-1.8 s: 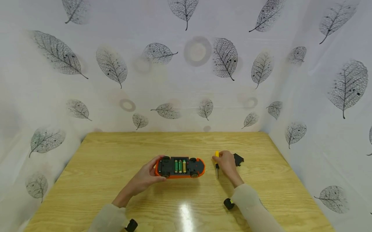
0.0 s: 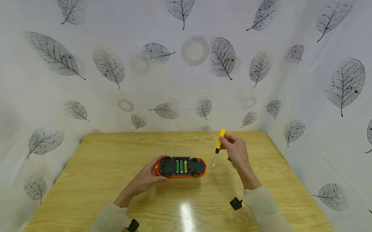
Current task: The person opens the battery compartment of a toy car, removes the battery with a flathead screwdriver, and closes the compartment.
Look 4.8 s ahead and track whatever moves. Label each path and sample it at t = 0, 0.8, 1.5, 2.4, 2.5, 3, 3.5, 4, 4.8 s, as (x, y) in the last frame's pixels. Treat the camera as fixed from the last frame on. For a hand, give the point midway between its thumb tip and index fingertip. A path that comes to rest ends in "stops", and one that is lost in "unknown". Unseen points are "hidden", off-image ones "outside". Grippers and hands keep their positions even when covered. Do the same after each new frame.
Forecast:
orange toy car: (181, 167) (184, 168) (186, 169) (186, 170) (186, 170) (187, 172) (188, 175) (187, 175) (185, 169)
yellow-handled screwdriver: (219, 146) (203, 144) (192, 143) (188, 147) (187, 147) (187, 147) (188, 146) (188, 146) (198, 147)
green battery: (177, 166) (180, 167) (182, 169) (182, 170) (182, 170) (183, 172) (184, 173) (183, 173) (181, 168)
left hand: (167, 167) (169, 167) (172, 169) (172, 169) (172, 169) (173, 171) (174, 173) (173, 173) (171, 169)
right hand: (220, 136) (205, 134) (194, 135) (188, 140) (187, 141) (186, 140) (187, 137) (188, 138) (199, 139)

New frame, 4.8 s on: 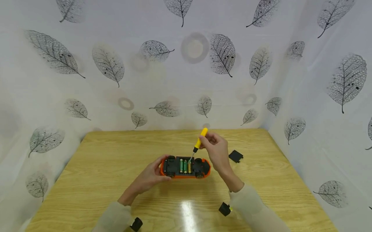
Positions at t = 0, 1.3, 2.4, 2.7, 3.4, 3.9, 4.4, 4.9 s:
yellow-handled screwdriver: (198, 145) (194, 153) (195, 163) (194, 165) (197, 163) (204, 152) (202, 150) (201, 151)
right hand: (199, 137) (195, 149) (197, 163) (197, 166) (201, 162) (209, 150) (207, 148) (205, 149)

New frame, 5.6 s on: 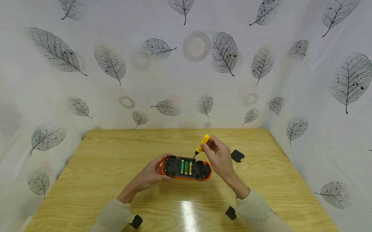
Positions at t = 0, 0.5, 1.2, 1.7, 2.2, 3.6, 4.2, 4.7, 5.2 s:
yellow-handled screwdriver: (200, 148) (198, 147) (197, 143) (196, 143) (196, 143) (218, 140) (223, 145) (222, 149) (219, 152)
right hand: (201, 145) (198, 141) (196, 135) (194, 134) (195, 135) (220, 131) (224, 137) (222, 141) (220, 145)

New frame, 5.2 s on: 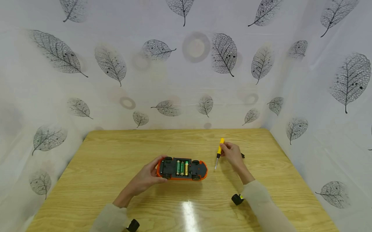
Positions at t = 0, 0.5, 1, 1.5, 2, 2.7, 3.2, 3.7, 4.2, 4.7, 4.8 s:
yellow-handled screwdriver: (219, 152) (217, 154) (214, 155) stops
right hand: (220, 145) (218, 146) (215, 147) (213, 147) (212, 148) (210, 151) (210, 151) (213, 147) (214, 143) (205, 145) (203, 146)

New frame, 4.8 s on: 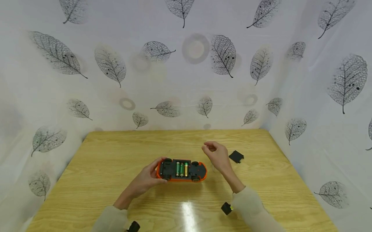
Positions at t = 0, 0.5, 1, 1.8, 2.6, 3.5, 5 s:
green battery: (178, 169) (178, 169) (178, 169) (179, 169) (180, 169) (180, 169) (192, 155)
right hand: (202, 146) (190, 152) (182, 159) (178, 164) (179, 166) (178, 164) (192, 151)

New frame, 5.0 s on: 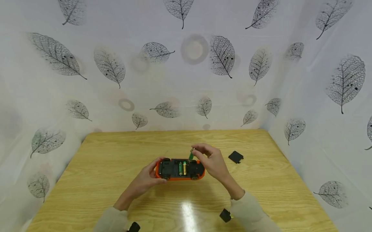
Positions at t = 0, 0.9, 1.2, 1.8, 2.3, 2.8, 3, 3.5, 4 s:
green battery: (192, 155) (212, 151) (218, 152) (225, 157) (228, 164) (228, 170) (227, 172) (226, 178) (225, 180)
right hand: (192, 151) (213, 146) (219, 147) (226, 152) (228, 159) (228, 164) (226, 167) (225, 172) (224, 173)

